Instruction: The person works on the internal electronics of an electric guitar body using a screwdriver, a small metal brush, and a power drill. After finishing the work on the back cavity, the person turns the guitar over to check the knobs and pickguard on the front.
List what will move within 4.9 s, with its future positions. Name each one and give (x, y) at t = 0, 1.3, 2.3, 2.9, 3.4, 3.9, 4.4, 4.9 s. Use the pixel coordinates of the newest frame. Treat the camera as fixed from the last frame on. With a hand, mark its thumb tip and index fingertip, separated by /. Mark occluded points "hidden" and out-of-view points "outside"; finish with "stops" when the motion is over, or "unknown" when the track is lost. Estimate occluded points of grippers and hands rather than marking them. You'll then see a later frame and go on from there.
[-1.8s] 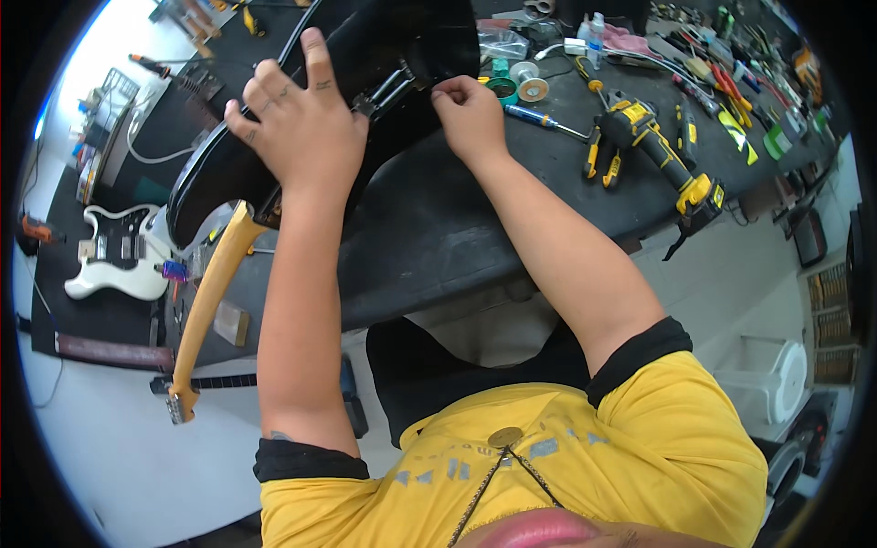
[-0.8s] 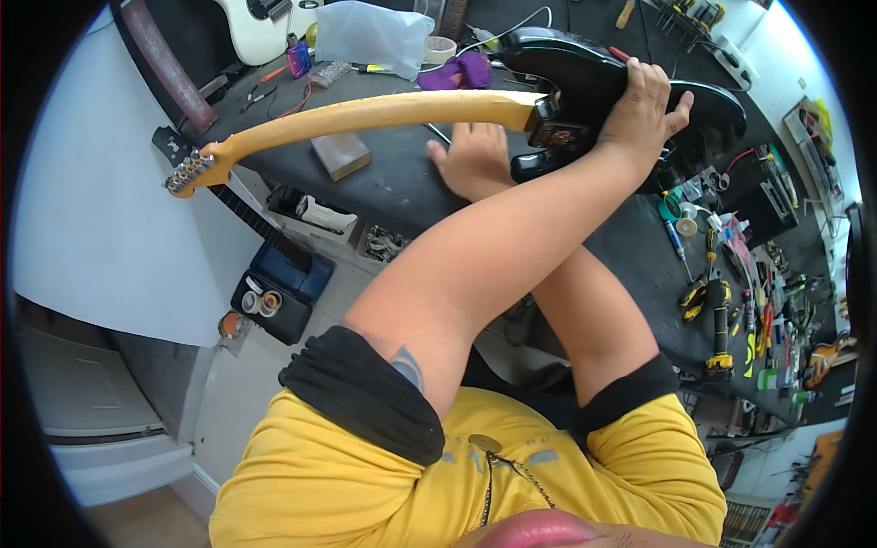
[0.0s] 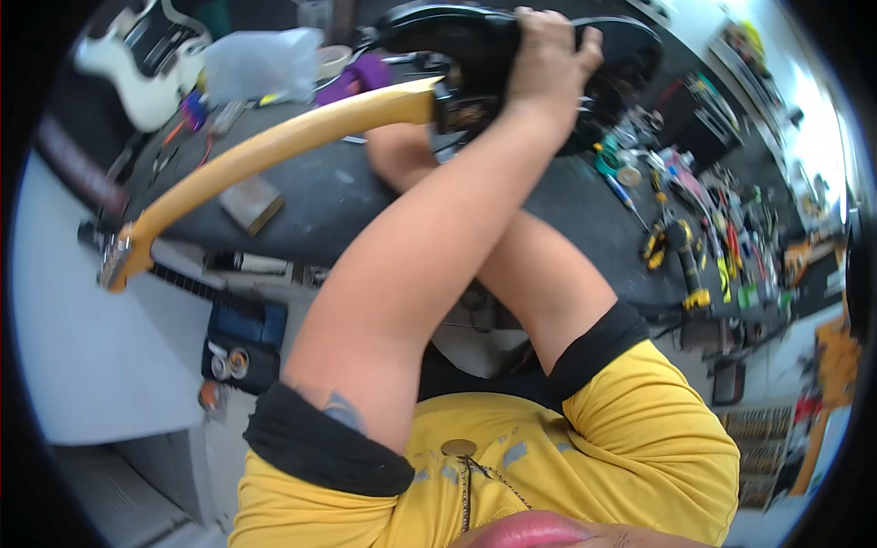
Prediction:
black electric guitar: (507, 75) (529, 80) (540, 82) (536, 83) (550, 86) (548, 89) (553, 88) (556, 90)
left hand: (571, 62)/(585, 28) (528, 77)/(573, 21) (535, 78)/(581, 26) (532, 77)/(577, 24) (544, 86)/(595, 37) (549, 91)/(596, 40) stops
right hand: (377, 141)/(375, 131) (570, 101)/(573, 99) (563, 96)/(574, 91) (563, 95)/(573, 87) (568, 96)/(575, 96) (575, 89)/(574, 88) (586, 94)/(589, 93) (581, 94)/(588, 92)

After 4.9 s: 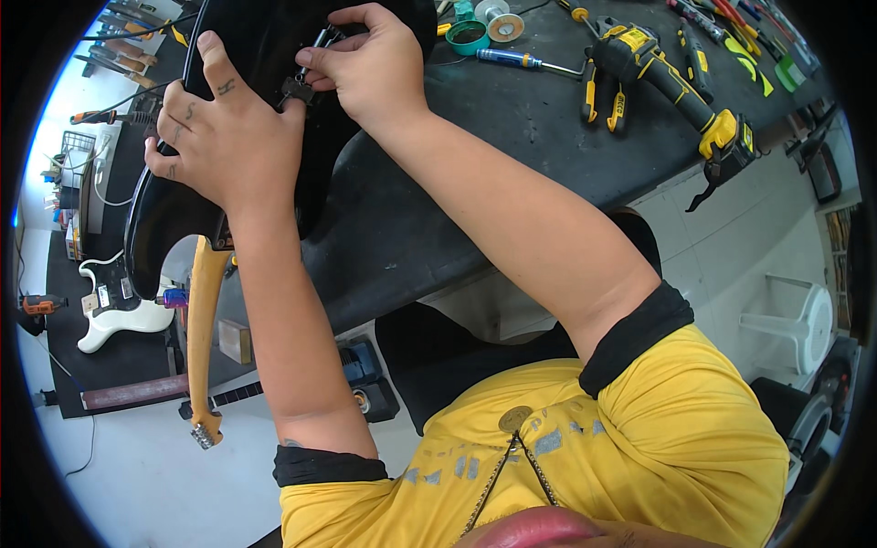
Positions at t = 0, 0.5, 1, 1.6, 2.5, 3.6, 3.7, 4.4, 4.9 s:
silver tremolo spring: (319, 42) (313, 55) (312, 58) (311, 57) (309, 59) stops
left hand: (281, 88)/(218, 31) (280, 88)/(217, 32) (281, 88)/(219, 32) (280, 89)/(217, 33) (281, 90)/(219, 31) (290, 79)/(219, 28) stops
right hand: (304, 51)/(325, 27) (320, 44)/(331, 26) (328, 29)/(330, 22) (326, 27)/(332, 23) (319, 28)/(314, 45) (308, 37)/(311, 52) (311, 36)/(314, 50) (317, 35)/(314, 41) (319, 37)/(316, 39)

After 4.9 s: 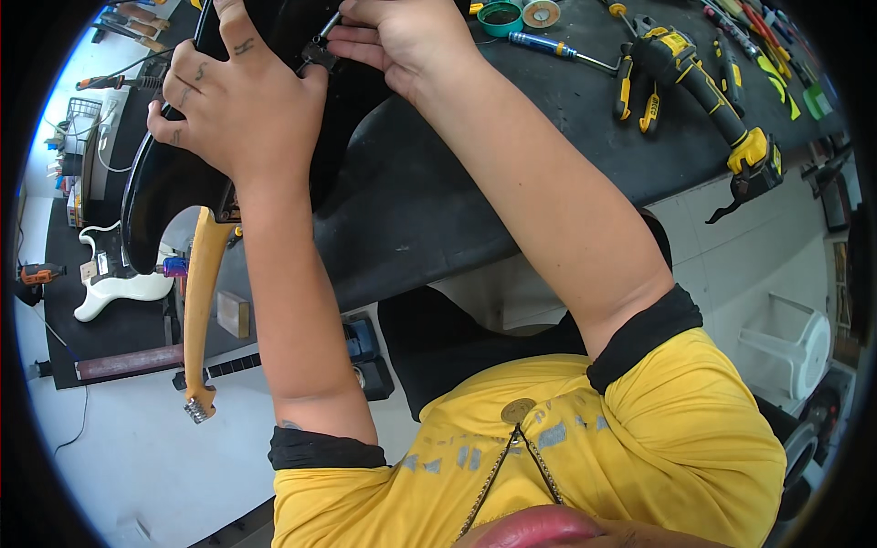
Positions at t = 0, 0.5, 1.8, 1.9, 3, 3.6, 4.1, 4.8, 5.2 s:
black electric guitar: (284, 68) (283, 70) (276, 86) (278, 86) (279, 82) (299, 69) (291, 70) (301, 81) (294, 84)
left hand: (314, 45)/outside (314, 46)/outside (266, 74)/outside (266, 74)/outside (267, 74)/outside (318, 57)/outside (319, 66)/outside (298, 49)/outside (299, 43)/outside
right hand: (345, 3)/(340, 5) (335, 7)/(332, 15) (328, 24)/(332, 24) (330, 24)/(333, 24) (331, 34)/(353, 21) outside outside outside outside

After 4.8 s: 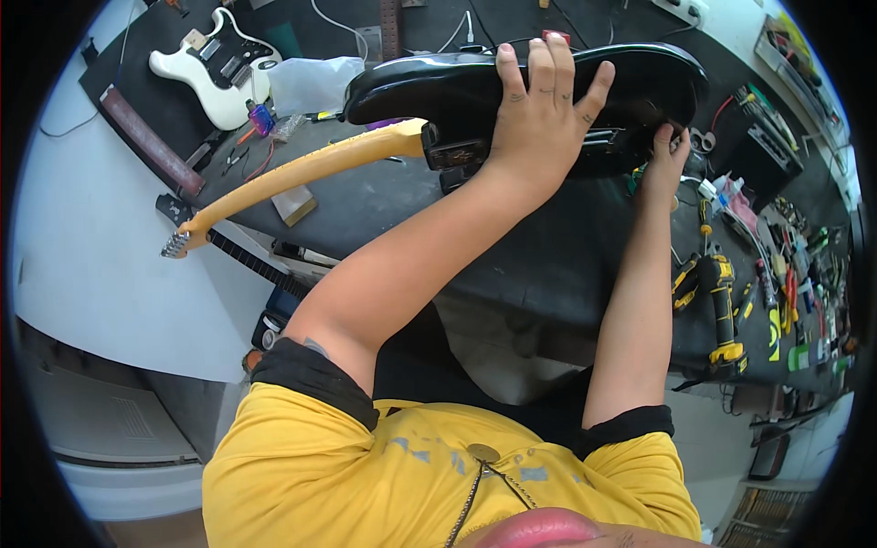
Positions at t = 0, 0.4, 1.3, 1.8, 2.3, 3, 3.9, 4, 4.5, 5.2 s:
black electric guitar: (528, 116) (521, 113) (516, 146) (486, 246) (496, 247) (497, 230) (481, 243) (480, 239) (472, 239) (477, 229)
gray sanding block: (293, 204) (293, 204) (293, 204) (293, 204) (293, 204) (293, 204) (288, 202) (289, 197) (326, 161) (326, 161)
left hand: (568, 111)/(607, 67) (574, 110)/(607, 59) (319, 172)/(348, 154) (314, 257)/(330, 256) (327, 260)/(345, 261) (326, 222)/(342, 230) (297, 205)/(266, 192) (308, 197)/(275, 183) (292, 249)/(280, 220) (295, 231)/(301, 185)
right hand: (665, 124)/(673, 120) (670, 122)/(673, 119) (665, 124)/(675, 136) (599, 190)/(627, 225) (600, 217)/(630, 219) (605, 259)/(610, 256) (633, 267)/(621, 264) (633, 267)/(621, 263) (639, 266)/(623, 262) (620, 276)/(614, 269)

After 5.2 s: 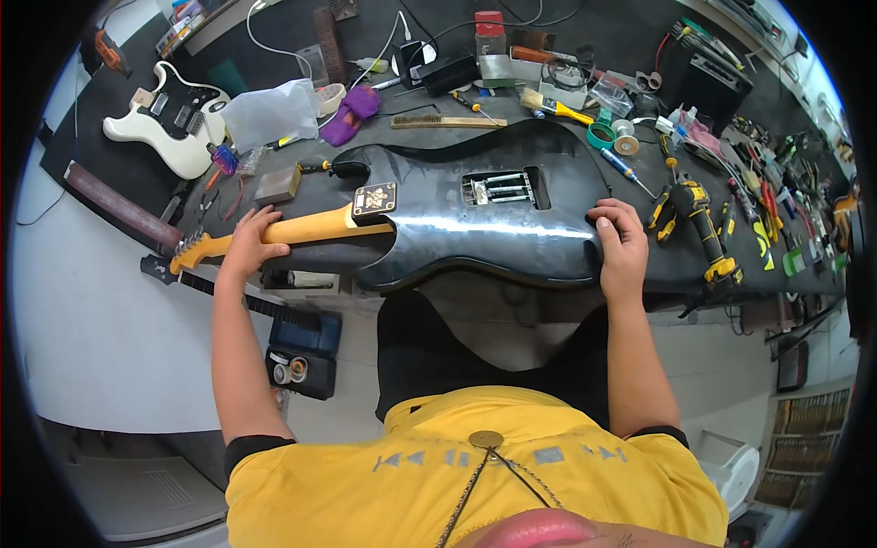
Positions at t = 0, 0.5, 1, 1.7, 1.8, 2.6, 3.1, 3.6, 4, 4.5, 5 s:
black electric guitar: (459, 208) (468, 208) (477, 219) (481, 217) (482, 219) (473, 211) (476, 210) (471, 209) (477, 215) (476, 225) (476, 227)
yellow and black screwdriver: (318, 166) (327, 158) (504, 131) (522, 142) (529, 148) (475, 53) (443, 33) (401, 65) (522, 116) (533, 142) (550, 147)
left hand: (284, 254)/(279, 208) (313, 160)/(314, 148) (505, 121)/(498, 106) (532, 159)/(529, 135) (533, 161)/(532, 137) (504, 55)/(508, 72) (449, 49)/(456, 23) (415, 66)/(410, 81) (534, 125)/(525, 122) (548, 158)/(539, 148) (558, 162)/(545, 151)
right hand: (603, 221)/(597, 216) (636, 228)/(627, 213) (635, 228)/(624, 218) (625, 228)/(621, 221) (626, 228)/(622, 222) (625, 224)/(619, 220) (626, 227)/(621, 221) (624, 226)/(619, 220) (626, 228)/(620, 222) (631, 221)/(623, 217) (489, 114)/(489, 105)

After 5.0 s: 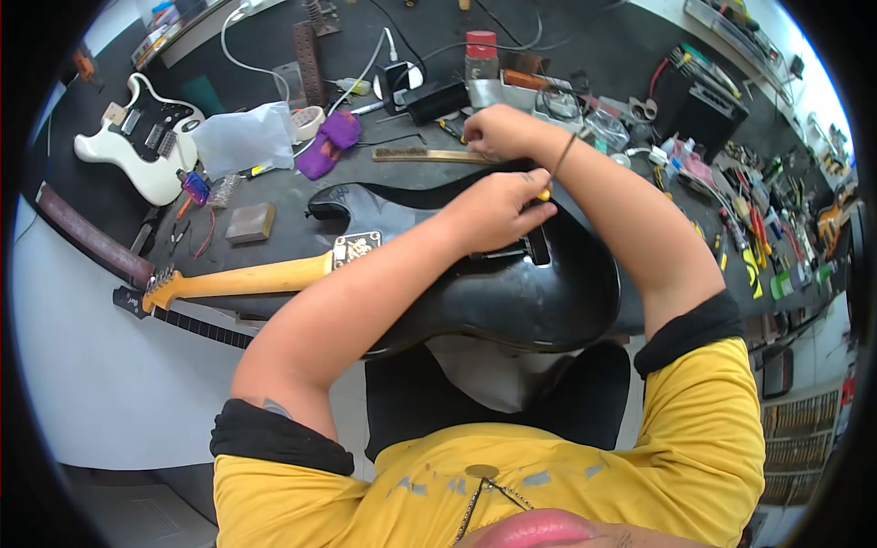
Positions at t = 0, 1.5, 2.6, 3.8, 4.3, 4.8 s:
yellow and black screwdriver: (544, 193) (535, 188) (517, 166) (536, 186) (531, 187) (511, 161)
long brass-colored metal brush: (432, 155) (727, 179) (697, 231) hidden (662, 229) hidden
left hand: (553, 211)/(539, 198) (543, 207)/(530, 203) (536, 183)/(527, 184) (545, 205)/(532, 196) (544, 206)/(531, 198) (532, 179)/(527, 178)
right hand: (474, 148)/(473, 138) (681, 172)/(677, 148) (709, 179)/(692, 175) (663, 179)/(660, 175) (656, 191)/(651, 183) (687, 188)/(672, 200)

